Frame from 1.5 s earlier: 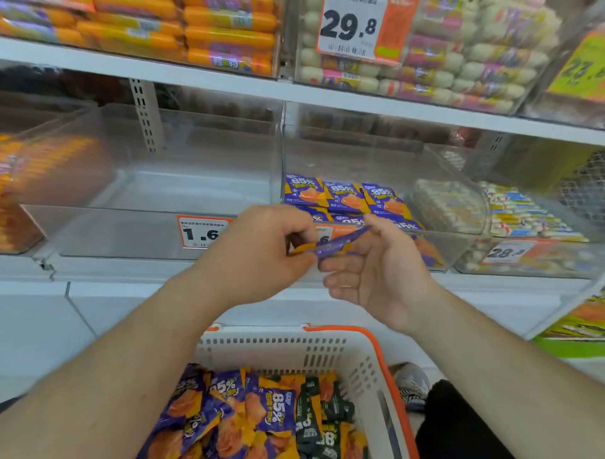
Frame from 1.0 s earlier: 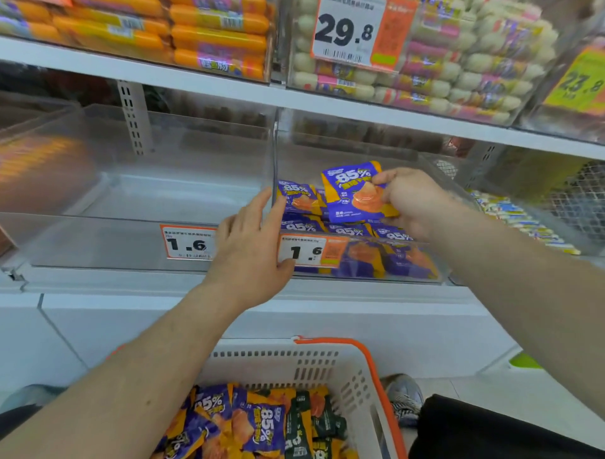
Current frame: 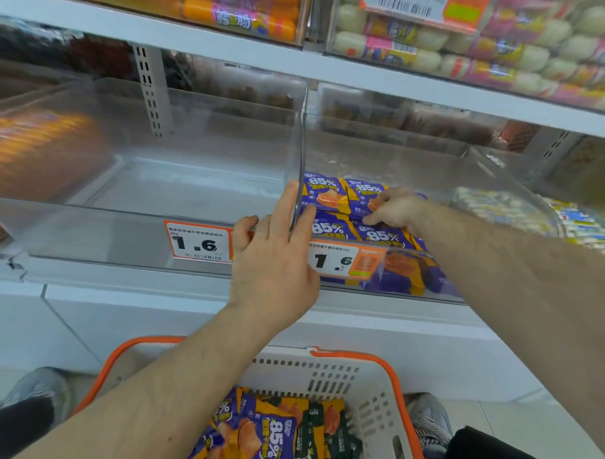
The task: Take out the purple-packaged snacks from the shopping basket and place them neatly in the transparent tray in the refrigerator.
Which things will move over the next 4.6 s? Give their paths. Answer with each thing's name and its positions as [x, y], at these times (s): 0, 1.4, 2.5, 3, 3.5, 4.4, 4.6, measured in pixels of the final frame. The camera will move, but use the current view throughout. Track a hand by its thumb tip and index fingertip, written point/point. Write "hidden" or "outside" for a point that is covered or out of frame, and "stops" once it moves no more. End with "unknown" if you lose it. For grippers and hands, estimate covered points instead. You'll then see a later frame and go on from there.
purple snack packet: hidden outside [423, 181] [425, 198] [416, 201] stops
purple snack packet: [267, 433] [267, 433] [267, 433] [267, 433] [267, 433] [259, 427] [252, 431]
left hand: [301, 276]/[299, 216] [266, 405]/[273, 381] [319, 274]/[319, 216] [308, 276]/[313, 220] [311, 276]/[313, 220] [234, 391]/[237, 385] [236, 388]/[237, 386]
right hand: [360, 222]/[376, 209] outside [450, 205]/[444, 184] [438, 195]/[433, 193] [424, 211]/[433, 208] outside/[276, 420] outside/[267, 415]

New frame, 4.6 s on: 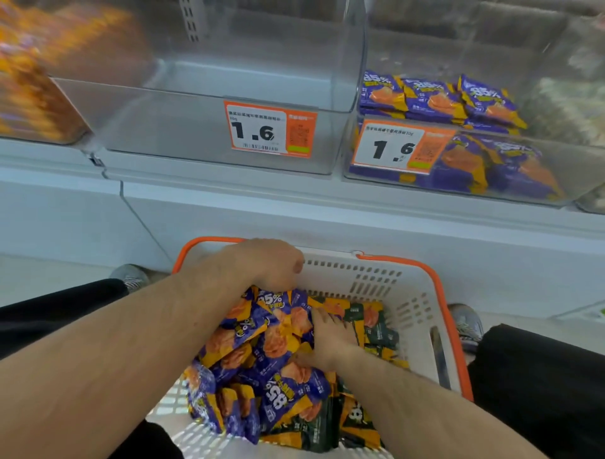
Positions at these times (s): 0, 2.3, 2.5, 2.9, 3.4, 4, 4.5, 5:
purple snack packet: [302, 317] hidden [381, 118] stops
purple snack packet: [291, 388] [291, 388] [291, 388] [291, 388] [289, 400] [345, 306] [390, 233] outside
left hand: [291, 274]/[292, 274] [332, 169]/[334, 89] [324, 167]/[331, 106] [287, 287]/[282, 288] [292, 286]/[292, 283] [304, 288]/[310, 257] [330, 222]/[332, 201] [379, 159]/[378, 65]

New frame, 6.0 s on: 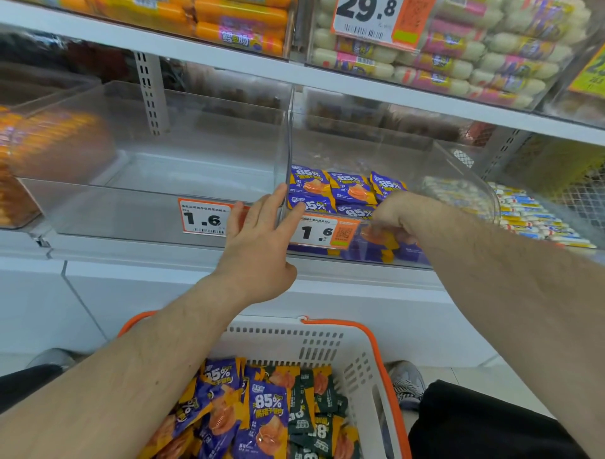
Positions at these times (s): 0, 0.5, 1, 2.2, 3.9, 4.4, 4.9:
purple snack packet: [265, 418] [265, 418] [262, 419] [326, 260] hidden hidden [418, 239]
left hand: [292, 260]/[301, 193] [268, 285]/[280, 260] [234, 342]/[232, 343] [318, 257]/[321, 250] [296, 263]/[305, 200] [296, 264]/[304, 201] [299, 300]/[315, 251]
right hand: [375, 233]/[389, 235] [387, 193]/[389, 180] [257, 422]/[289, 378] [305, 299]/[339, 257] unknown

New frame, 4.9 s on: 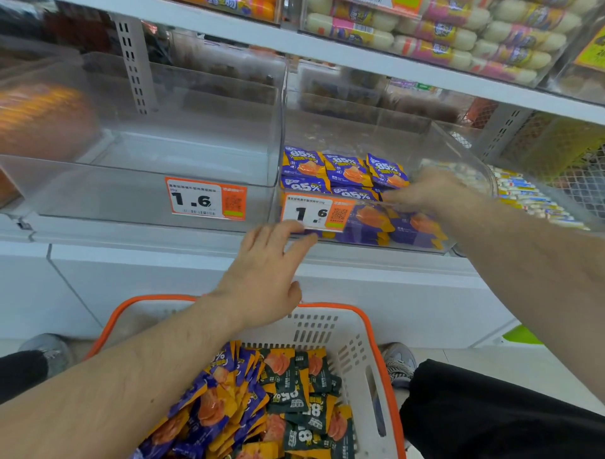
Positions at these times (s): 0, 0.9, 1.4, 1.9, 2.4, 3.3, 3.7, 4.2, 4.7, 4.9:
purple snack packet: [221, 367] [215, 384] [234, 385] [256, 328] [285, 259] [305, 161] [304, 157] [300, 153] [306, 163] [306, 163]
left hand: [293, 283]/[309, 234] [216, 346]/[224, 339] [225, 339]/[234, 321] [230, 317]/[223, 279] [265, 240]/[267, 232] [276, 202]/[268, 162] [286, 200]/[265, 164] [285, 201]/[272, 149] [215, 333]/[210, 322] [223, 333]/[216, 323]
right hand: [391, 194]/[409, 209] [209, 397]/[237, 387] [256, 387]/[257, 387] [284, 340]/[283, 316] [272, 294]/[307, 241] [281, 145]/[307, 155] [298, 184]/[309, 171] [301, 171]/[305, 168] [260, 309]/[258, 315] [227, 366]/[242, 375]

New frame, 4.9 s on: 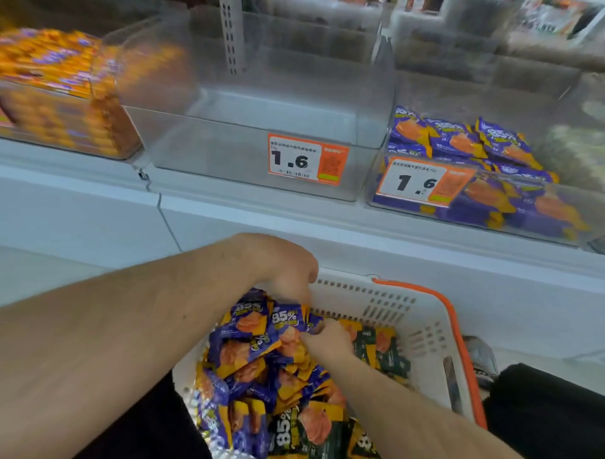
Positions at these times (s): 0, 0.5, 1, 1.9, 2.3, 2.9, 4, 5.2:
purple snack packet: [289, 332] [296, 329] [354, 278] [451, 136] [448, 136] [457, 133] stops
purple snack packet: hidden hidden [295, 328] [295, 328] [295, 328] [295, 328] [301, 332] [427, 195]
left hand: [307, 296]/[299, 285] [313, 297]/[306, 286] [350, 258]/[340, 240] [384, 167]/[365, 123] [383, 168]/[362, 126] [355, 256]/[370, 246] [306, 293]/[300, 290] [424, 142]/[415, 141]
right hand: [300, 327]/[314, 338] [316, 338]/[315, 334] [400, 295]/[386, 275] [461, 137]/[464, 133] [453, 151]/[471, 136] [448, 150]/[446, 135] [318, 348]/[308, 340] [418, 251]/[454, 200]

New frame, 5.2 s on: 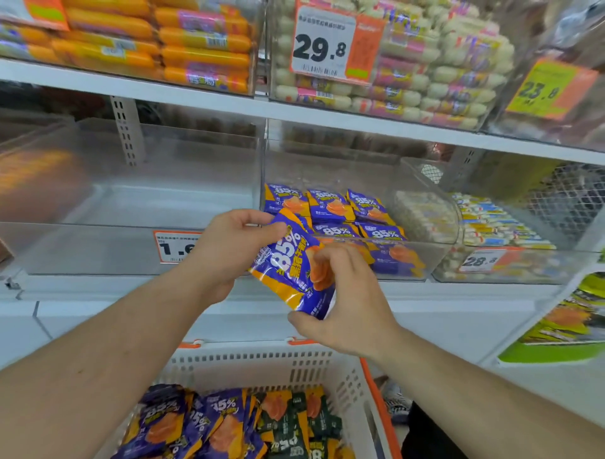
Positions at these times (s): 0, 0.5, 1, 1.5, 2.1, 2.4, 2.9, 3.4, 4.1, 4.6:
purple snack packet: [295, 265] [358, 183] [359, 193] [360, 201] [368, 209] [368, 209] [368, 209] [368, 209] [368, 209] hidden
purple snack packet: [225, 422] [225, 422] [225, 422] [225, 422] [225, 422] [228, 423] [226, 422] [256, 383] [269, 273] [307, 207]
left hand: [284, 225]/[279, 224] [279, 230]/[267, 213] [279, 229]/[268, 213] [280, 230]/[271, 217] [245, 347]/[252, 337] [216, 374]/[211, 370] [224, 369]/[220, 368] [238, 361]/[218, 341] [248, 231]/[246, 218] [240, 273]/[249, 225]
right hand: [293, 315]/[314, 267] [349, 188]/[373, 189] unknown

